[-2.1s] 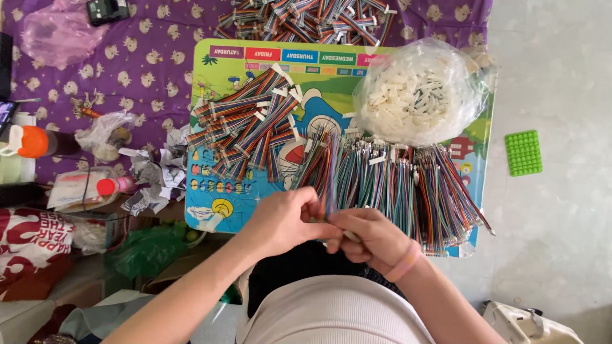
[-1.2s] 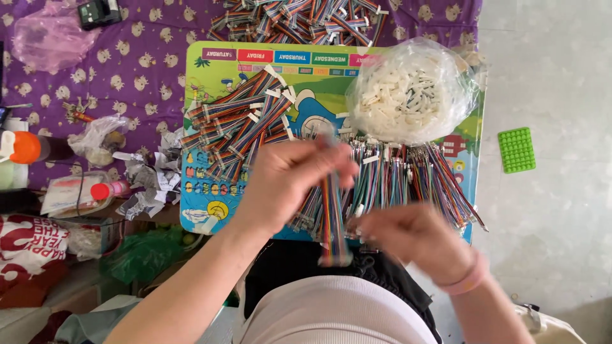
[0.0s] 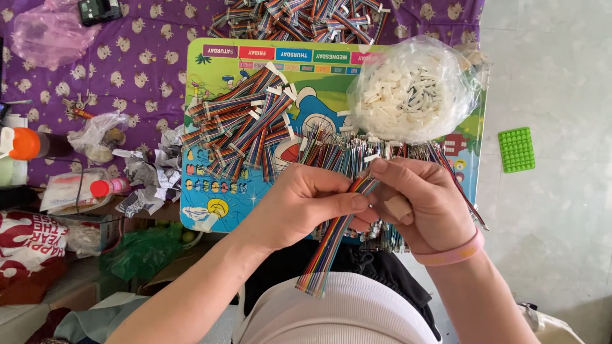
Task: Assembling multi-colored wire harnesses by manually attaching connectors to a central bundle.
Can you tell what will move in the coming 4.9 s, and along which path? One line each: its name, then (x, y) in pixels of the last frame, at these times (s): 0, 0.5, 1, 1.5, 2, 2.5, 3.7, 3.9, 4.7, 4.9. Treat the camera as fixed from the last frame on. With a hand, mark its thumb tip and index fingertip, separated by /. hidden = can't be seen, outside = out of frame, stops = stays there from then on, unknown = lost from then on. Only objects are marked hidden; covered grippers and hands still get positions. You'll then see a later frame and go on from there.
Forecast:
multicolored ribbon wire: (335, 232) (331, 236) (330, 229) (319, 218) (309, 238) (304, 244) (295, 232) (294, 231) (296, 238) (296, 237)
white plastic connector: hidden hidden hidden (382, 189) (366, 216) (364, 216) (366, 225) (365, 222) (365, 221) (362, 224)
left hand: (366, 204)/(371, 212) (365, 206)/(358, 218) (367, 192)/(372, 205) (355, 185)/(362, 190) (355, 225)/(360, 233) (359, 239)/(359, 248) (354, 232)/(343, 244) (352, 229)/(337, 243) (357, 229)/(345, 244) (353, 233)/(340, 246)
right hand: (377, 164)/(392, 196) (369, 169)/(348, 188) (377, 162)/(395, 209) (404, 178)/(370, 154) (372, 224)/(359, 213) (371, 224)/(362, 218) (377, 228)/(361, 214) (376, 227)/(360, 214) (371, 227)/(366, 218) (361, 232)/(361, 229)

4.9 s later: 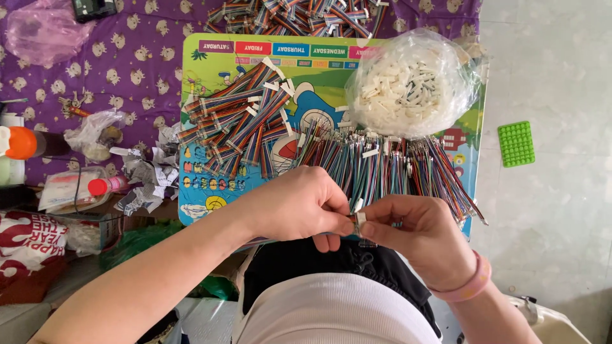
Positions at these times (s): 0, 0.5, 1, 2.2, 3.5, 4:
multicolored ribbon wire: (295, 234) (296, 225) (297, 215) (305, 198) (220, 76) (220, 76)
white plastic connector: (361, 221) (362, 215) (363, 209) (371, 194) (244, 43) (244, 43)
multicolored ribbon wire: hidden hidden hidden hidden (303, 156) (314, 124)
left hand: (352, 230)/(339, 243) (350, 222)/(333, 245) (351, 216)/(331, 230) (354, 204)/(345, 214) (287, 182)/(283, 180) (305, 134)/(307, 125)
right hand: (360, 229)/(360, 225) (361, 222)/(361, 217) (366, 219)/(366, 206) (374, 205)/(374, 197) (393, 78)/(404, 81) (402, 107)/(395, 97)

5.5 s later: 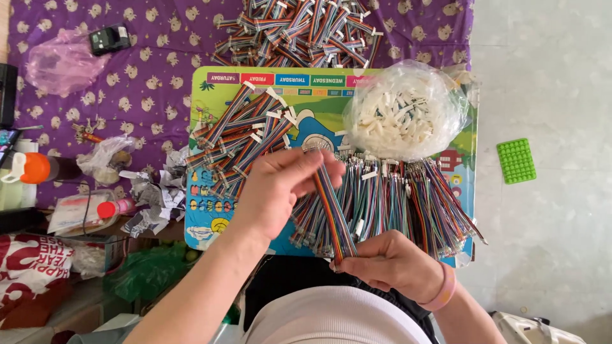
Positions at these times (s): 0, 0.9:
multicolored ribbon wire: (331, 208) (328, 245)
left hand: (320, 158)/(332, 159) (360, 216)/(345, 228)
right hand: (340, 266)/(366, 288) (359, 194)/(352, 197)

